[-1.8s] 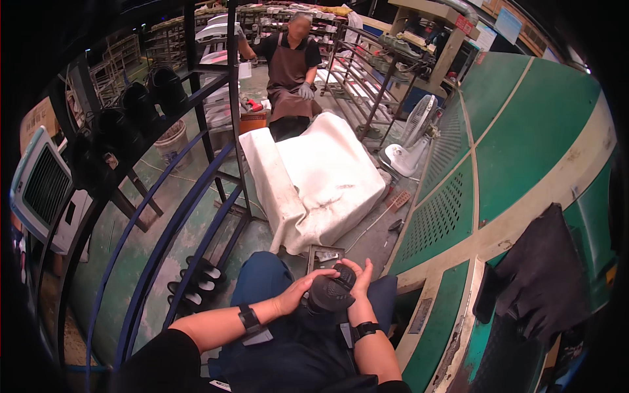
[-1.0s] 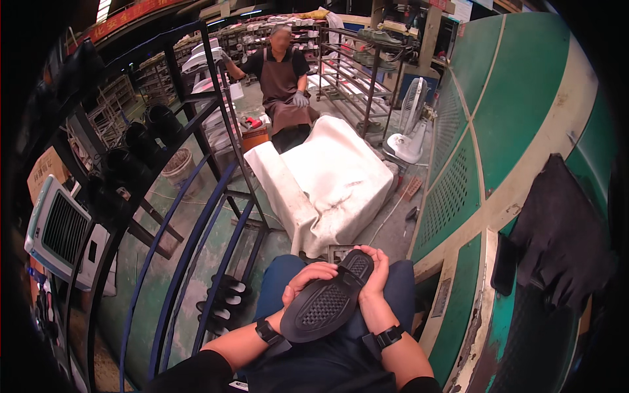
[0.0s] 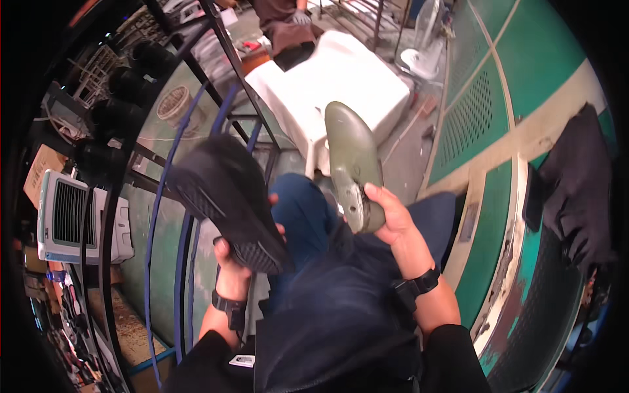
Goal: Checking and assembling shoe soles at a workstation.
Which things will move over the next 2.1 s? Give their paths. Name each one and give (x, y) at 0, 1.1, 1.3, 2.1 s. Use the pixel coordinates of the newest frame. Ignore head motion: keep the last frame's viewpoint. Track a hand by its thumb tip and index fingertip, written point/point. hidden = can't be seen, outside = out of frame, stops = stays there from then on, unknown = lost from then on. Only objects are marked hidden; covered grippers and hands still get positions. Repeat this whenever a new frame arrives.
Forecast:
black leather shoe: (228, 203) (273, 276) (246, 288) hidden
green shoe last: (353, 165) (306, 98) stops
left hand: (220, 252)/(259, 197) (273, 267)/(269, 266) (254, 284)/(252, 282) (262, 191)/(267, 184)
right hand: (366, 179)/(347, 178) (326, 206)/(321, 202) (383, 197)/(380, 196) (564, 238)/(561, 231)

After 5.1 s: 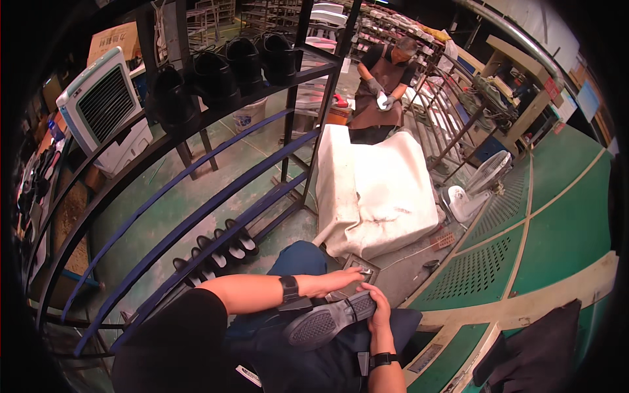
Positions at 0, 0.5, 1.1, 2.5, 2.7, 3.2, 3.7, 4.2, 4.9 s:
black leather shoe: (330, 320) (328, 322) (330, 321) (336, 325) (340, 329) (335, 254) (254, 253) (239, 278) (173, 280)
green shoe last: hidden hidden hidden hidden hidden (370, 300) (407, 200) (357, 180) (357, 180)
left hand: (360, 279)/(357, 271) (373, 283)/(374, 295) (371, 286)/(379, 293) (333, 301)/(345, 314) (335, 311)/(348, 332) (295, 282)/(357, 265) (232, 292)/(250, 239) (246, 271)/(249, 269) (204, 295)/(199, 290)
right hand: (373, 291)/(363, 285) (377, 295)/(360, 293) (382, 296)/(362, 292) (395, 280)/(385, 275) (385, 284)/(377, 281) (394, 325)/(355, 310) (409, 237)/(391, 228) (273, 285)/(270, 274) (403, 321)/(398, 313)

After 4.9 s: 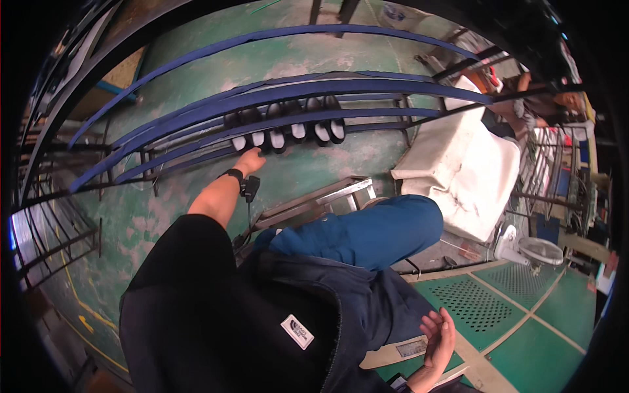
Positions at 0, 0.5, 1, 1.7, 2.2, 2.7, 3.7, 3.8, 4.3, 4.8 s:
black leather shoe: hidden hidden hidden hidden outside outside (430, 309) (430, 308) (446, 323) (469, 317)
left hand: (264, 159)/(260, 150) (411, 159)/(417, 157) (438, 242)/(441, 242) (430, 247)/(433, 243) (442, 239)/(447, 237) (426, 386)/(441, 370) (442, 256)/(441, 248) (438, 261)/(431, 267) (443, 263)/(435, 268) (445, 256)/(438, 278)
right hand: (448, 324)/(444, 311) outside outside outside outside outside (434, 272)/(427, 259) (436, 276)/(428, 264) (447, 288)/(435, 268) (447, 282)/(441, 263)

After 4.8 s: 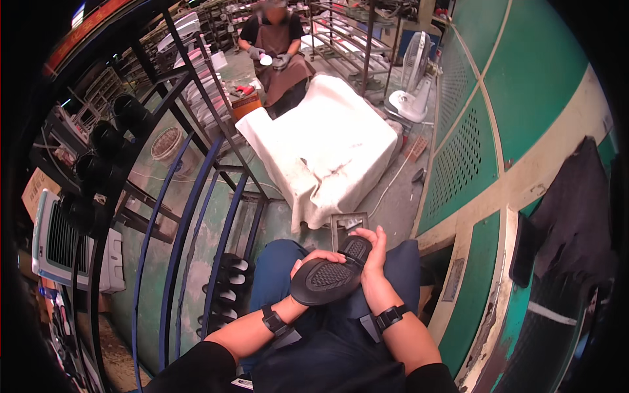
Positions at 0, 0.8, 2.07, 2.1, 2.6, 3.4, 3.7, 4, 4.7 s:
black leather shoe: (331, 272) (312, 306) (237, 288) (239, 286) (265, 283) (223, 208) stops
left hand: (297, 257)/(336, 261) (292, 314)/(306, 294) (241, 286)/(244, 280) (241, 284)/(244, 278) (278, 280)/(277, 278) (264, 292)/(264, 285) (217, 255)/(217, 246) (191, 219)/(181, 203) (204, 217)/(198, 208)
right hand: (381, 228)/(357, 231) (343, 243)/(340, 243) (253, 285)/(249, 268) (255, 284)/(249, 268) (358, 270)/(354, 268) (379, 294)/(374, 284) (417, 302)/(410, 286) (358, 285)/(358, 269) (389, 244)/(393, 248)

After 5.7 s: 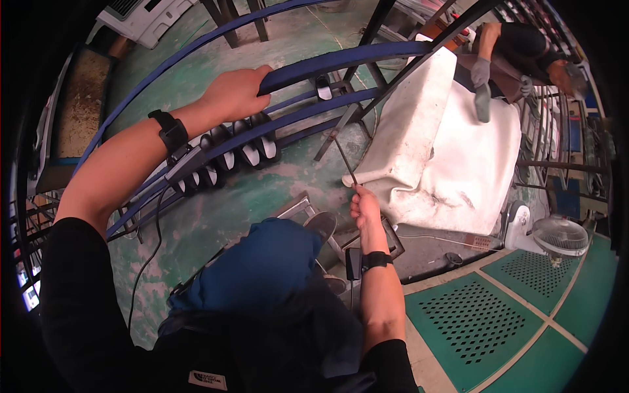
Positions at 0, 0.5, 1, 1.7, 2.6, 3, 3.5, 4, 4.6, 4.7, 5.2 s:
black leather shoe: (322, 86) (322, 86) (328, 87) (321, 106) stops
T-shaped metal rod tool: (344, 159) (348, 122) (348, 122) (339, 132) (338, 183) (374, 270) (333, 288) hidden hidden hidden hidden
left hand: (264, 95)/(267, 73) (262, 100)/(260, 81) (265, 99)/(263, 78) (258, 98)/(257, 78) (272, 94)/(274, 73) (273, 80)/(276, 62) (274, 79)/(274, 62) (277, 60)/(275, 45) (275, 82)/(296, 57) (285, 120)/(307, 103) (243, 210)/(260, 193)
right hand: (358, 186)/(353, 187) (355, 149)/(352, 146) (351, 151)/(350, 148) (347, 165)/(347, 162) (359, 212)/(355, 205) (371, 308)/(378, 296) (341, 307)/(341, 298) (363, 325)/(374, 308) outside outside outside

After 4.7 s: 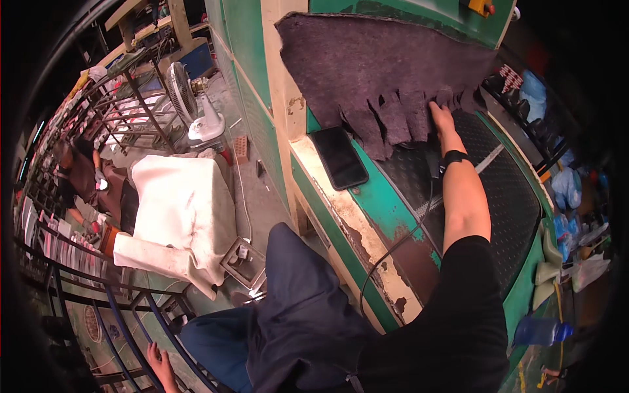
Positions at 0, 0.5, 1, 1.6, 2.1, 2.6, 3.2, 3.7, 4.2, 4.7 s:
black leather shoe: hidden hidden hidden (318, 291) (266, 320) (261, 326) (258, 327) (252, 322) (245, 322) (247, 331)
left hand: (161, 353)/(151, 344) (187, 372)/(182, 364) (191, 324)/(186, 310) (291, 339)/(280, 274) (241, 322)/(255, 317) (217, 280)/(224, 277) (223, 281)/(235, 279) (214, 289)/(222, 280) (270, 330)/(255, 316) (264, 336)/(255, 322)
right hand: (427, 103)/(435, 106) (429, 103)/(426, 105) (440, 131)/(445, 135) (384, 199)/(330, 192) (250, 262)/(248, 273) (232, 273)/(229, 290) (230, 275)/(229, 293) (223, 261)/(222, 284) (229, 256)/(223, 275) (220, 259)/(214, 280)

